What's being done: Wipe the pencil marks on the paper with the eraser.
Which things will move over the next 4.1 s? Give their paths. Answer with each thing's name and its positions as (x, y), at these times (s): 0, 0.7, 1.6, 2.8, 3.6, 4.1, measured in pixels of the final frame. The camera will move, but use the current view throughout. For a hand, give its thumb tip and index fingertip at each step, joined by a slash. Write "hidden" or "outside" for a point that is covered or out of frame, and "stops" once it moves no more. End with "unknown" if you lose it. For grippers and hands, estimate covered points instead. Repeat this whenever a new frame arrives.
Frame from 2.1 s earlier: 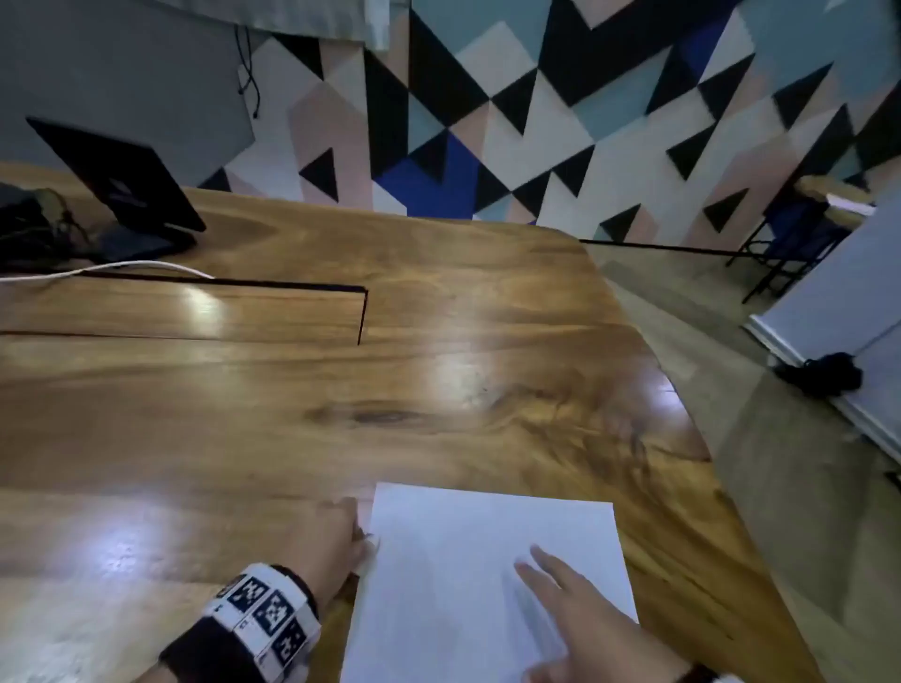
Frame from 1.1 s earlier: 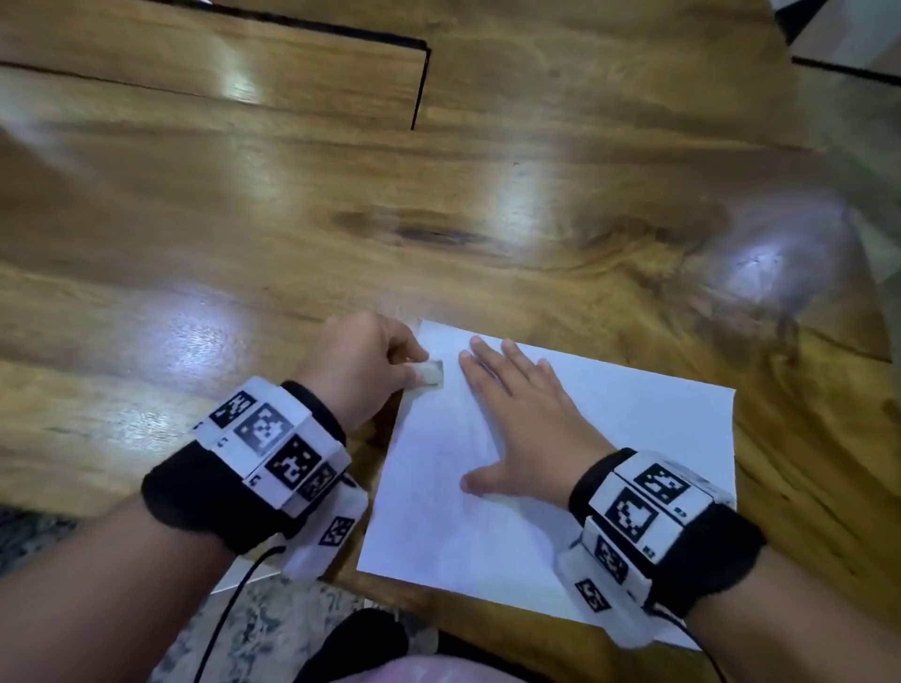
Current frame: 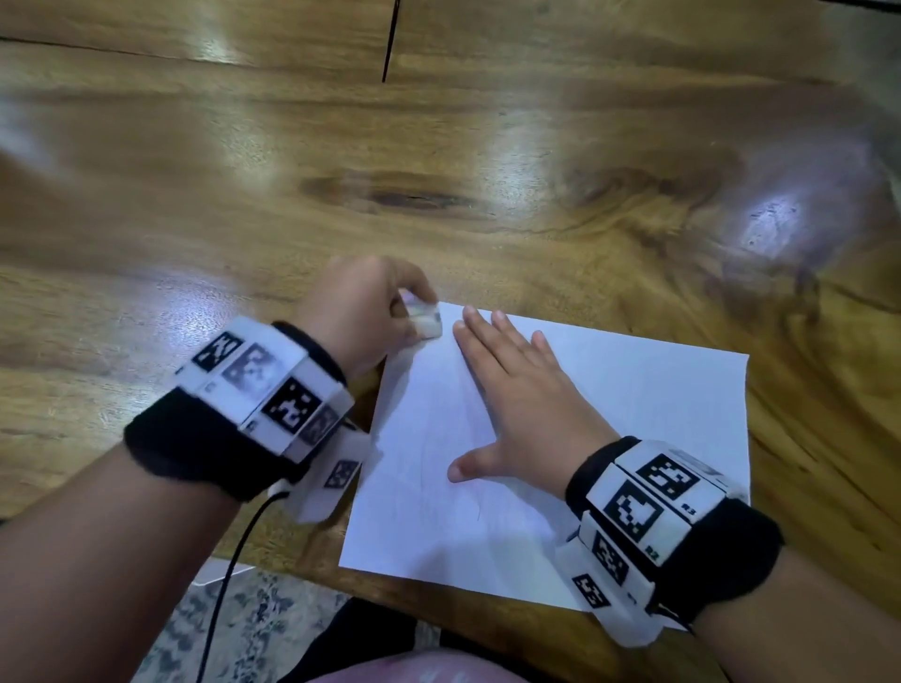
small white eraser: (427, 325) (417, 430) (402, 448) (427, 369) (424, 412) (447, 341)
left hand: (437, 332)/(439, 313) (425, 440)/(417, 440) (403, 444)/(408, 434) (440, 364)/(430, 363) (425, 404)/(422, 413) (460, 333)/(453, 330)

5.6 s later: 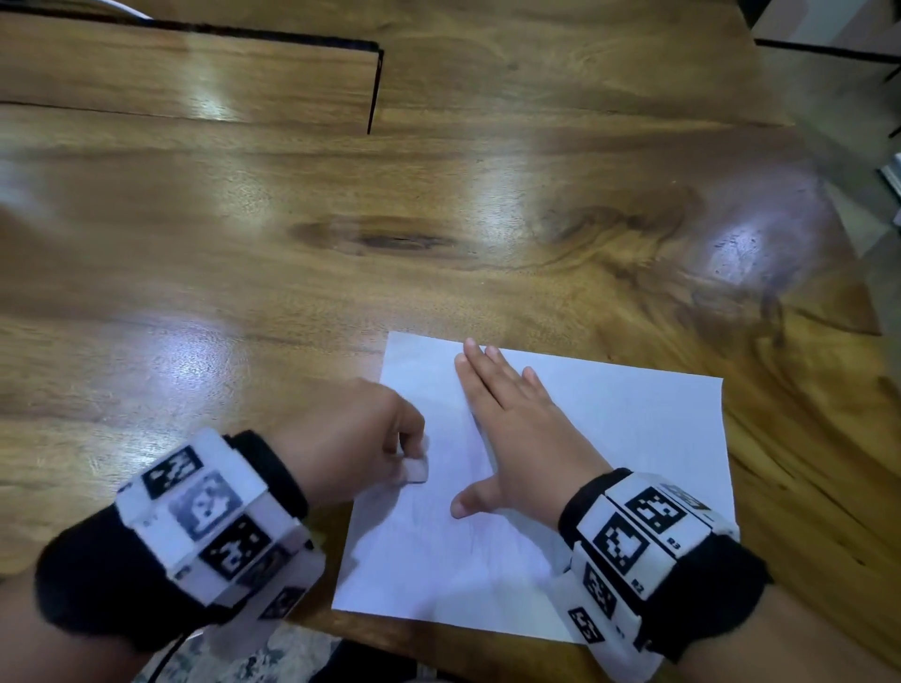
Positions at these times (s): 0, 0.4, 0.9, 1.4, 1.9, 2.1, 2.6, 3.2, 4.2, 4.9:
small white eraser: (412, 469) (421, 447) (416, 465) (406, 478) (410, 411) (401, 511) (392, 524) (397, 462) (408, 545) (415, 459)
left hand: (427, 467)/(421, 465) (437, 442)/(425, 446) (429, 465)/(424, 461) (416, 475)/(416, 464) (423, 405)/(423, 393) (421, 511)/(403, 517) (405, 520)/(405, 507) (417, 460)/(406, 453) (430, 549)/(421, 544) (433, 455)/(425, 444)
right hand: (441, 508)/(458, 344) (442, 508)/(456, 343) (441, 509)/(455, 345) (442, 509)/(456, 346) (445, 533)/(450, 362) stops

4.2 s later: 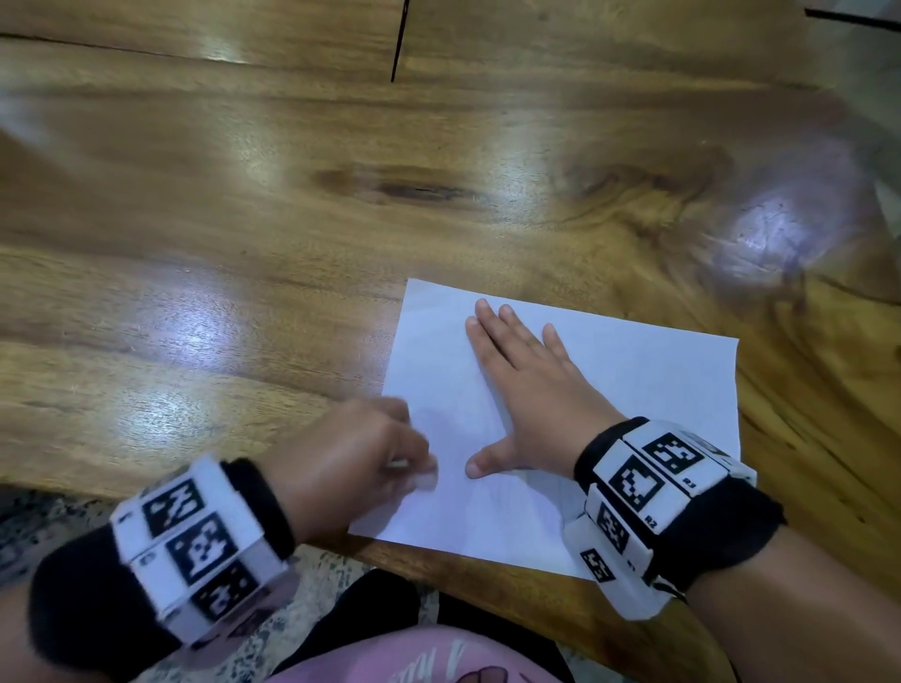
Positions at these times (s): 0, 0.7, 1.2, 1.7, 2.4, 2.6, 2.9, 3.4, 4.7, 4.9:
small white eraser: (422, 477) (430, 400) (415, 438) (426, 480) (440, 414) (429, 465) (432, 473) (426, 484) (470, 365) (470, 344)
left hand: (443, 480)/(434, 478) (448, 397)/(440, 387) (439, 436)/(426, 436) (441, 486)/(437, 484) (456, 413)/(451, 411) (434, 460)/(451, 455) (446, 473)/(449, 471) (435, 487)/(445, 485) (481, 367)/(472, 363) (477, 349)/(479, 340)
right hand: (458, 471)/(468, 311) (457, 471)/(467, 311) (457, 471)/(467, 310) (456, 470)/(469, 310) (457, 469)/(468, 309) (456, 472)/(467, 310) (457, 472)/(470, 310) (456, 471)/(469, 309) (489, 451)/(515, 301) (488, 450)/(509, 302)

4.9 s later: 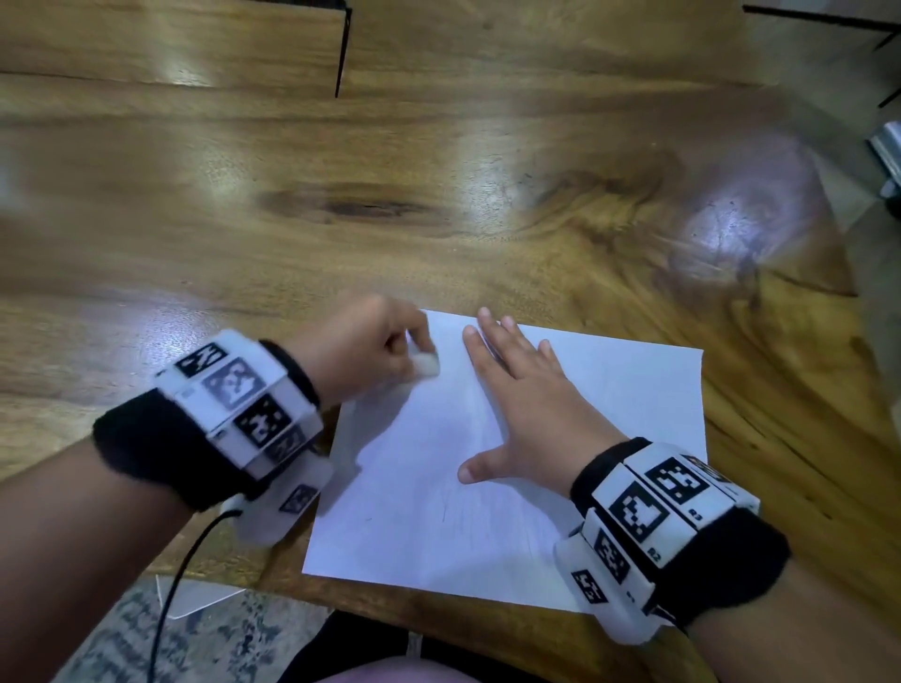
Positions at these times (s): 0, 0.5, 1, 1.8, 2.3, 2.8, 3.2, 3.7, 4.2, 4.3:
small white eraser: (424, 365) (435, 352) (443, 347) (420, 461) (438, 431) (446, 399) (431, 457) (439, 397) (450, 388) (448, 419)
left hand: (431, 369)/(433, 359) (436, 360)/(445, 348) (446, 346)/(452, 337) (435, 458)/(436, 455) (453, 426)/(453, 420) (459, 398)/(458, 391) (444, 448)/(452, 442) (453, 395)/(456, 388) (463, 380)/(465, 376) (463, 410)/(457, 416)

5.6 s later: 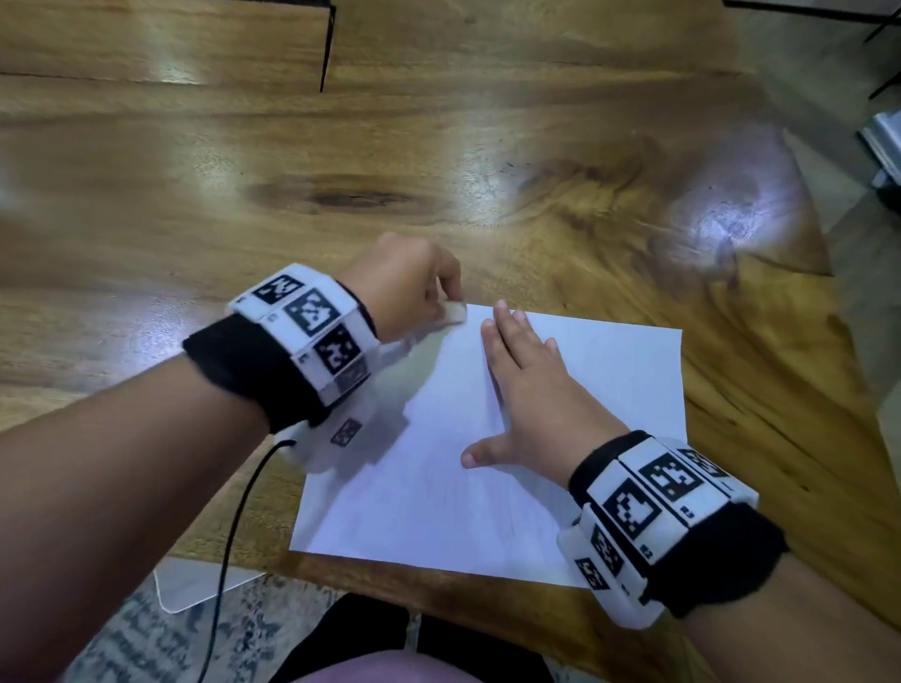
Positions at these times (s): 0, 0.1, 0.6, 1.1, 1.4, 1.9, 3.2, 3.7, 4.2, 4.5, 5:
small white eraser: (452, 313) (449, 332) (444, 358) (455, 362) (464, 319) (469, 332) (440, 424) (425, 475) (433, 506) (448, 459) (418, 508)
left hand: (459, 313)/(460, 303) (458, 328)/(456, 323) (452, 354)/(452, 352) (468, 357)/(463, 353) (470, 317)/(472, 312) (479, 324)/(479, 316) (453, 413)/(450, 418) (439, 480)/(438, 482) (449, 495)/(459, 498) (460, 452)/(453, 457) (424, 501)/(431, 508)
right hand: (453, 458)/(485, 314) (453, 458)/(485, 314) (453, 457)/(485, 312) (451, 459)/(486, 313) (452, 458)/(487, 311) (451, 461)/(486, 312) (465, 504)/(474, 324) stops

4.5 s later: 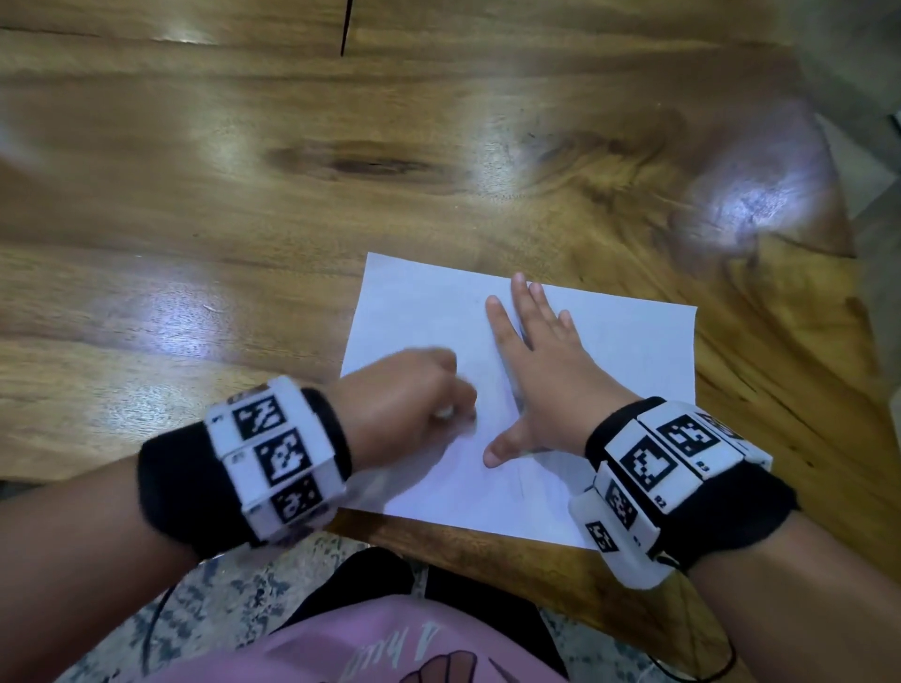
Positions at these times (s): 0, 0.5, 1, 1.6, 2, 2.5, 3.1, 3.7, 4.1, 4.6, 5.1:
small white eraser: (462, 423) (431, 467) (418, 477) (447, 402) (473, 398) (463, 453) (454, 476) (452, 482) (474, 382) (481, 369) (488, 365)
left hand: (474, 416)/(467, 421) (437, 461)/(444, 468) (422, 472)/(438, 474) (460, 400)/(460, 399) (485, 399)/(484, 396) (474, 450)/(481, 452) (461, 461)/(480, 470) (456, 473)/(472, 483) (471, 372)/(483, 374) (480, 358)/(492, 357) (492, 359)/(501, 356)
right hand: (474, 465)/(490, 294) (475, 465)/(492, 293) (474, 465)/(491, 294) (474, 467)/(491, 294) (474, 465)/(490, 294) (475, 465)/(492, 294) (474, 463)/(491, 293) (478, 455)/(524, 289) (502, 435)/(526, 288) stops

